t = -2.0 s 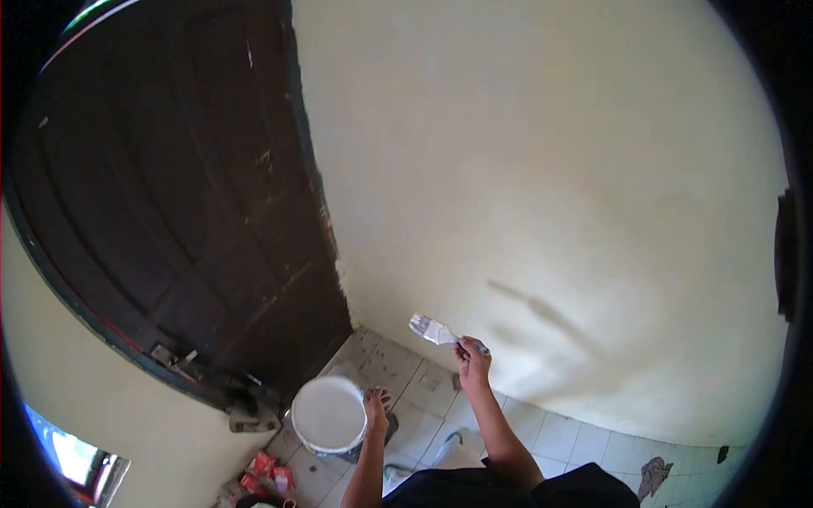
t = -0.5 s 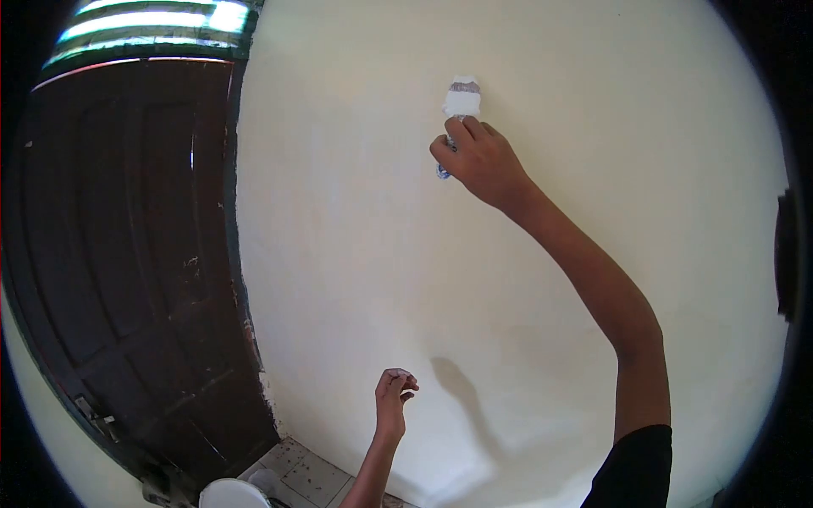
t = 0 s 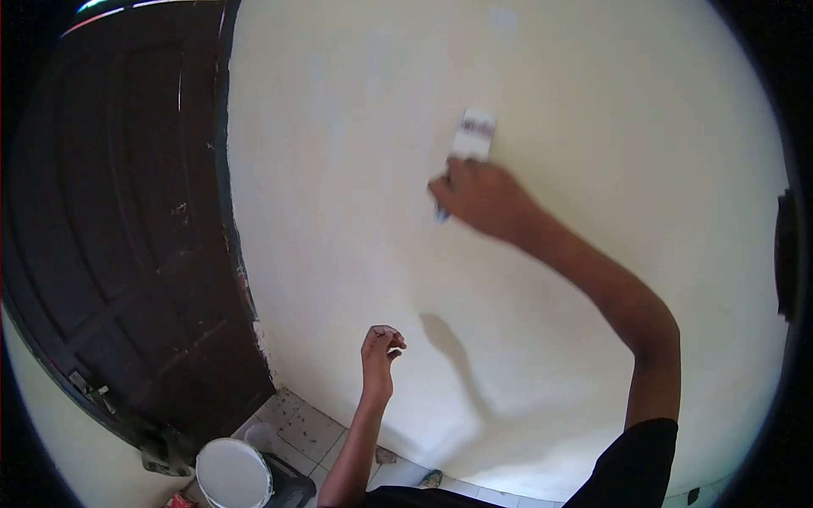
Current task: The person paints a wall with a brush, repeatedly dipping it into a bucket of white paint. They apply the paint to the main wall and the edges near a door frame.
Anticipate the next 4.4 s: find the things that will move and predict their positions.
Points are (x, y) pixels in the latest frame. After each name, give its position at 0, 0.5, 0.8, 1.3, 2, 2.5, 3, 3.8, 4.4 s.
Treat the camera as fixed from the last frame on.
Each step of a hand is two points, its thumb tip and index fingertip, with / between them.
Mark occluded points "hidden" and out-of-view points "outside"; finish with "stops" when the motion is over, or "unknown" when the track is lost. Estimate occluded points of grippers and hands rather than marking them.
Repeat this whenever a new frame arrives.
paintbrush with blue and white handle: (467, 152) (460, 179) (482, 0) (441, 140) (499, 52) (431, 239) (461, 92) (492, 59) (410, 151)
left hand: (390, 335)/(393, 338) (392, 340)/(394, 344) (392, 343)/(392, 345) (388, 344)/(389, 346) stops
right hand: (454, 194)/(452, 188) (458, 179)/(464, 171) (487, 5)/(497, 4) (443, 174)/(438, 168) (506, 51)/(494, 39) (433, 245)/(432, 239) (463, 89)/(456, 81) (488, 35)/(490, 27) (386, 185)/(379, 181)

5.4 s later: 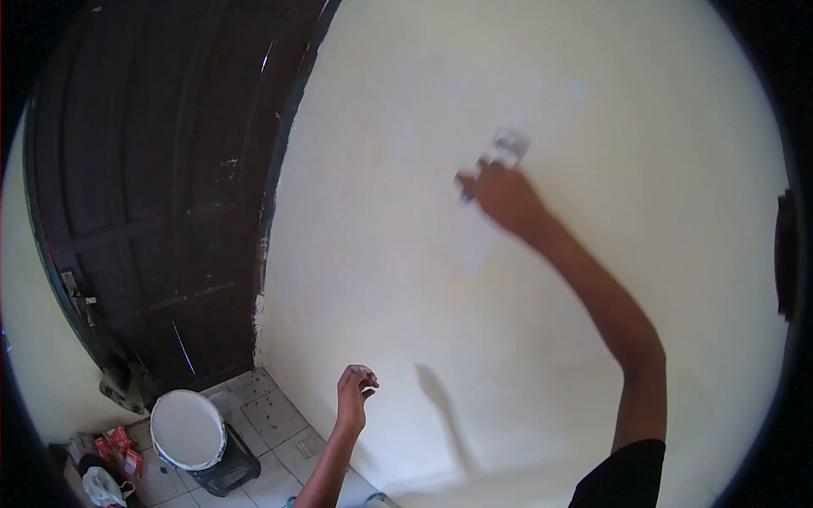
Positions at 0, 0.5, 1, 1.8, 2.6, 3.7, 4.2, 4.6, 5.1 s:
paintbrush with blue and white handle: (499, 159) (499, 215) (439, 312) (446, 284) (494, 202) (499, 259) (552, 163) (406, 352) (537, 214)
right hand: (479, 192)/(468, 180) (499, 212)/(501, 204) (424, 337)/(424, 333) (422, 307)/(420, 302) (484, 226)/(470, 212) (512, 242)/(521, 237) (542, 193)/(533, 179) (412, 354)/(407, 348) (517, 250)/(510, 241)

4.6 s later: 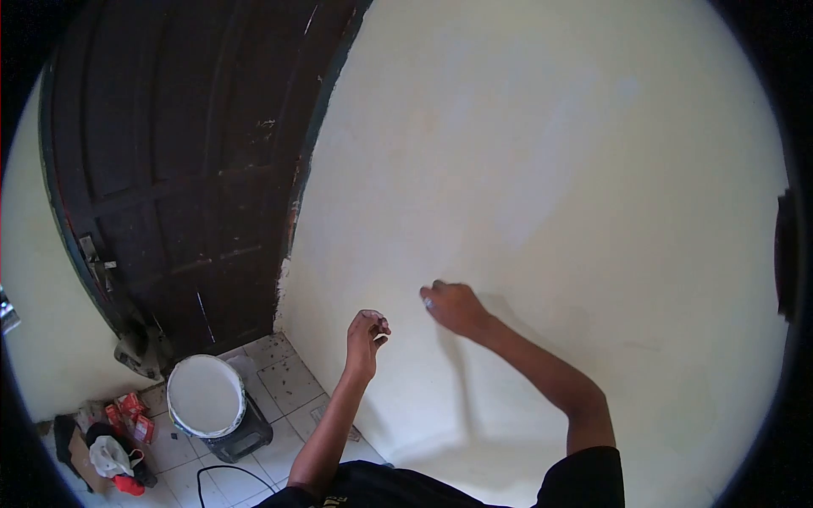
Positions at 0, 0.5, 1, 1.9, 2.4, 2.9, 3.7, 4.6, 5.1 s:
paintbrush with blue and white handle: (429, 297) (552, 165) (452, 284) (423, 311) (427, 291) (481, 244) (510, 226) (414, 333) (484, 210)
left hand: (375, 318)/(377, 321) (374, 319)/(375, 323) (361, 322)/(364, 326) (429, 331)/(439, 328) (427, 310)/(437, 317) (467, 248)/(465, 267) (500, 222)/(495, 243) (415, 330)/(406, 349) (479, 213)/(472, 234)
right hand: (435, 300)/(431, 294) (534, 198)/(528, 188) (455, 287)/(453, 283) (447, 326)/(450, 327) (468, 361)/(471, 350) (526, 332)/(527, 323) (523, 335)/(524, 324) (524, 327)/(521, 321) (524, 322)/(523, 315)

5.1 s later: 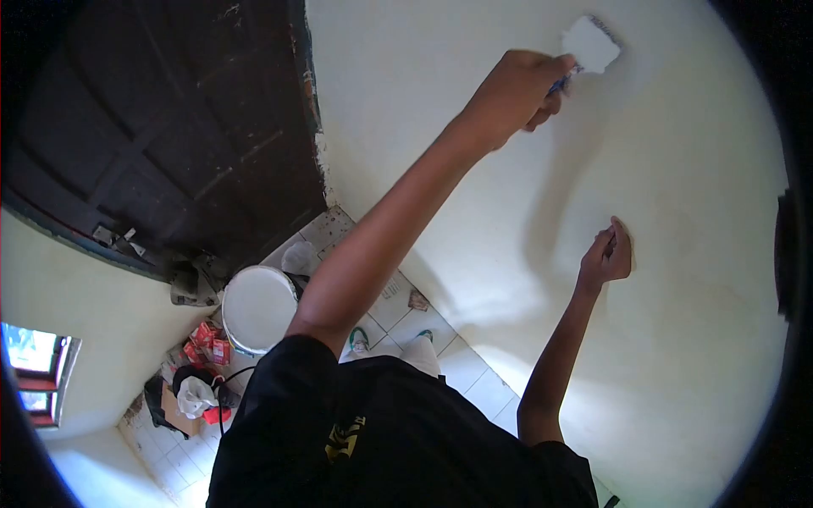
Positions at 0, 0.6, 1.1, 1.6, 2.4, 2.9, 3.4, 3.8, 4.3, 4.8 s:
paintbrush with blue and white handle: (578, 60) (428, 249) (567, 86) (502, 155) (537, 128) (510, 212) (501, 217) (570, 86) (490, 192) (482, 208)
left hand: (571, 64)/(560, 98) (433, 241)/(429, 258) (553, 86)/(550, 127) (487, 160)/(488, 187) (528, 124)/(523, 163) (500, 212)/(490, 238) (503, 220)/(501, 238) (557, 101)/(565, 140) (480, 197)/(479, 220) (482, 233)/(487, 242)
right hand: (617, 225)/(617, 215) (618, 225)/(618, 214) (617, 228)/(619, 217) (613, 227)/(613, 217) (616, 228)/(614, 221) (615, 227)/(615, 219) (572, 265)/(566, 258) (540, 287)/(531, 282) (519, 272)/(509, 270) (478, 269)/(471, 266)

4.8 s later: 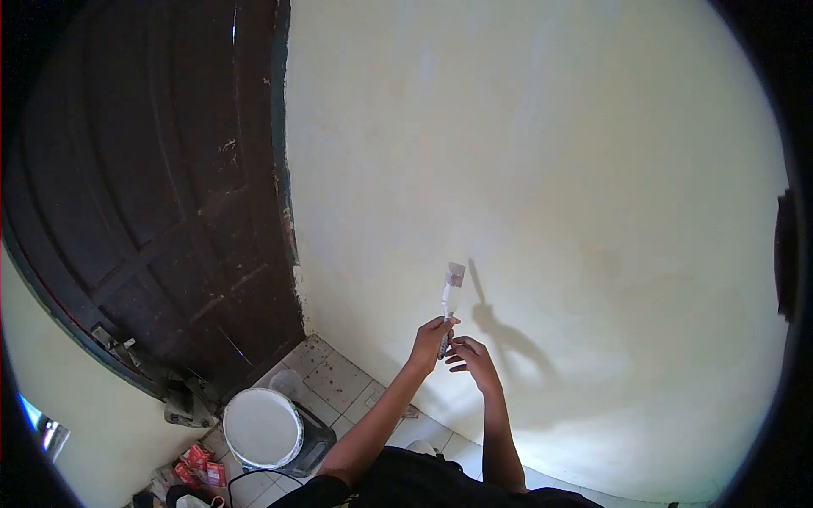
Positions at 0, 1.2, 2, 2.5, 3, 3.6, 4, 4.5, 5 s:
paintbrush with blue and white handle: (448, 302) (484, 313) (653, 8) outside (604, 17) (588, 18) outside (602, 54) outside
left hand: (453, 319)/(458, 325) (484, 334)/(512, 336) (440, 323)/(444, 333) (439, 318)/(440, 327) stops
right hand: (456, 346)/(450, 346) (480, 358)/(486, 355) (656, 57)/(657, 40) (640, 51)/(643, 37) (633, 36)/(630, 20) (598, 31)/(593, 17) unknown

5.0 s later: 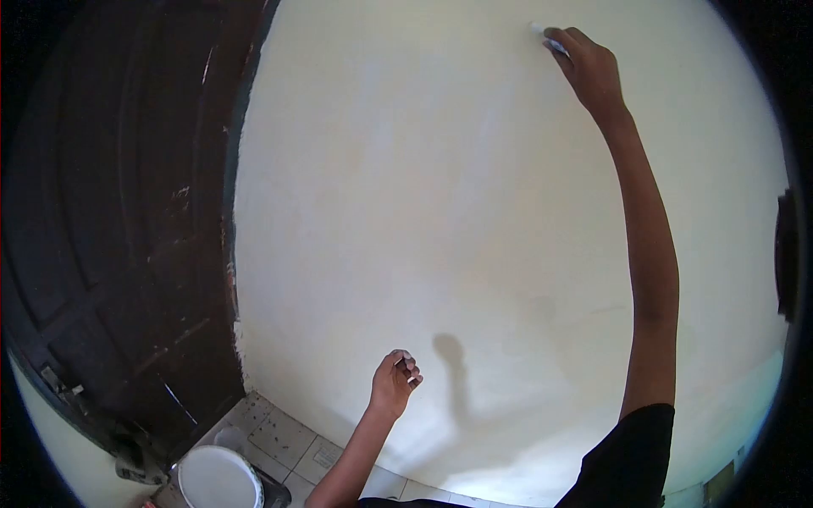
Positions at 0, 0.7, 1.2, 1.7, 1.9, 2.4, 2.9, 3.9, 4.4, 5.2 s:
paintbrush with blue and white handle: (546, 38) (517, 148) (501, 161) (584, 97) (523, 184) (514, 183) (440, 280) (436, 326) (469, 259) (379, 437)
left hand: (401, 355)/(404, 360) (399, 356)/(402, 360) (398, 356)/(402, 361) (398, 356)/(402, 361) (399, 356)/(403, 361) (396, 354)/(400, 358) (396, 354)/(400, 359) (392, 354)/(395, 357) (390, 354)/(395, 357) (346, 457)/(349, 458)
right hand: (547, 51)/(549, 36) (520, 146)/(526, 137) (495, 180)/(489, 173) (572, 119)/(572, 107) (512, 216)/(512, 206) (515, 194)/(514, 187) (445, 280)/(440, 271) (438, 327)/(439, 320) (458, 291)/(459, 285) (405, 439)/(403, 439)

